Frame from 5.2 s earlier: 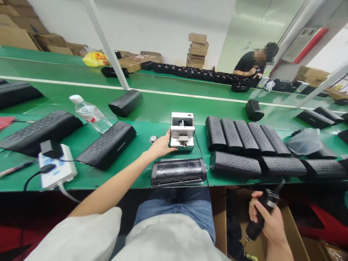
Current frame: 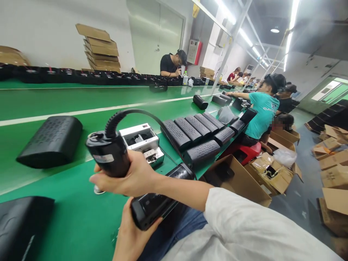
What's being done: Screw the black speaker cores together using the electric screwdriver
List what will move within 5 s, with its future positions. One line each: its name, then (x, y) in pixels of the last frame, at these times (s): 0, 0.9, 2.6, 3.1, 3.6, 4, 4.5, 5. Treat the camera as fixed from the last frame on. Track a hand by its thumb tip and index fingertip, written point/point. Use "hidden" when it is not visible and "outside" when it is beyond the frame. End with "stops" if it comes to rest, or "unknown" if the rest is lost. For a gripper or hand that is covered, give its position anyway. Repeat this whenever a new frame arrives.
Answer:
black electric screwdriver: hidden (159, 110) (133, 146) (147, 139) (157, 110) (152, 119) (151, 124) (179, 136)
black speaker core: (162, 197) (168, 192) hidden (164, 196) (169, 192) stops
left hand: (158, 212)/(137, 195) (164, 218)/(138, 193) unknown

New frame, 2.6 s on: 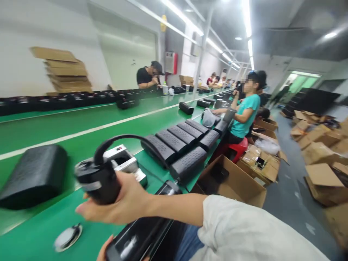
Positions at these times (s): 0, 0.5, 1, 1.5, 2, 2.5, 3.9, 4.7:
black electric screwdriver: (99, 181) (114, 172) (127, 133) (121, 145) (124, 148) (157, 156) (156, 163) (138, 142)
black speaker core: hidden (156, 221) (161, 216) (161, 217) (160, 216) stops
right hand: (74, 193)/(114, 180) (73, 196)/(100, 168) (99, 159)/(121, 137) (75, 171)/(108, 148) (106, 145)/(117, 147) (131, 146)/(143, 136) (146, 153)/(145, 138) (118, 145)/(131, 138)

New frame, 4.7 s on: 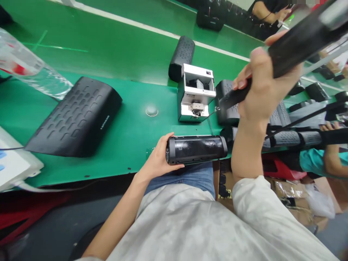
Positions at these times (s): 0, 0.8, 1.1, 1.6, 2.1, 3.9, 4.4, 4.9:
black electric screwdriver: (280, 58) (289, 101) (275, 111) (279, 106) (296, 59) hidden (270, 158) hidden
black speaker core: (197, 149) (194, 151) (195, 150) (196, 149) (197, 149) (198, 157) (199, 152) (198, 149)
left hand: (183, 164)/(174, 133) (183, 165)/(174, 135) (183, 165)/(175, 138) (183, 165)/(174, 136) (183, 163)/(174, 133) (190, 171)/(180, 133) (185, 164)/(174, 131) (183, 162)/(168, 130)
right hand: (261, 41)/(269, 46) (272, 96)/(284, 89) (262, 110)/(275, 104) (258, 105)/(268, 102) (293, 34)/(303, 33) unknown

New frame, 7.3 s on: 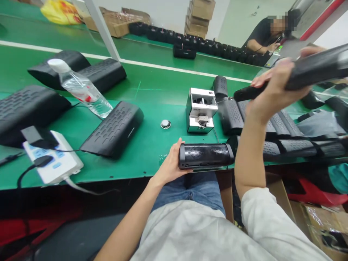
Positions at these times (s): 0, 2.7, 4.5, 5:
black speaker core: (206, 156) (206, 153) (217, 159) (211, 157)
left hand: (190, 169)/(180, 138) (191, 167)/(183, 138) (197, 176)/(188, 140) (198, 178)/(188, 140)

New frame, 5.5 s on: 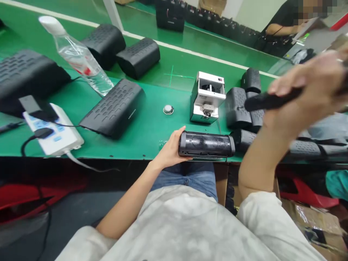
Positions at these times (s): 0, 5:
black electric screwdriver: (299, 91) (291, 196)
black speaker core: (207, 144) (217, 67)
black speaker core: (139, 58) (176, 55)
left hand: (190, 159)/(185, 127) (177, 102)/(160, 62)
right hand: (314, 53)/(332, 49) (307, 196)/(303, 185)

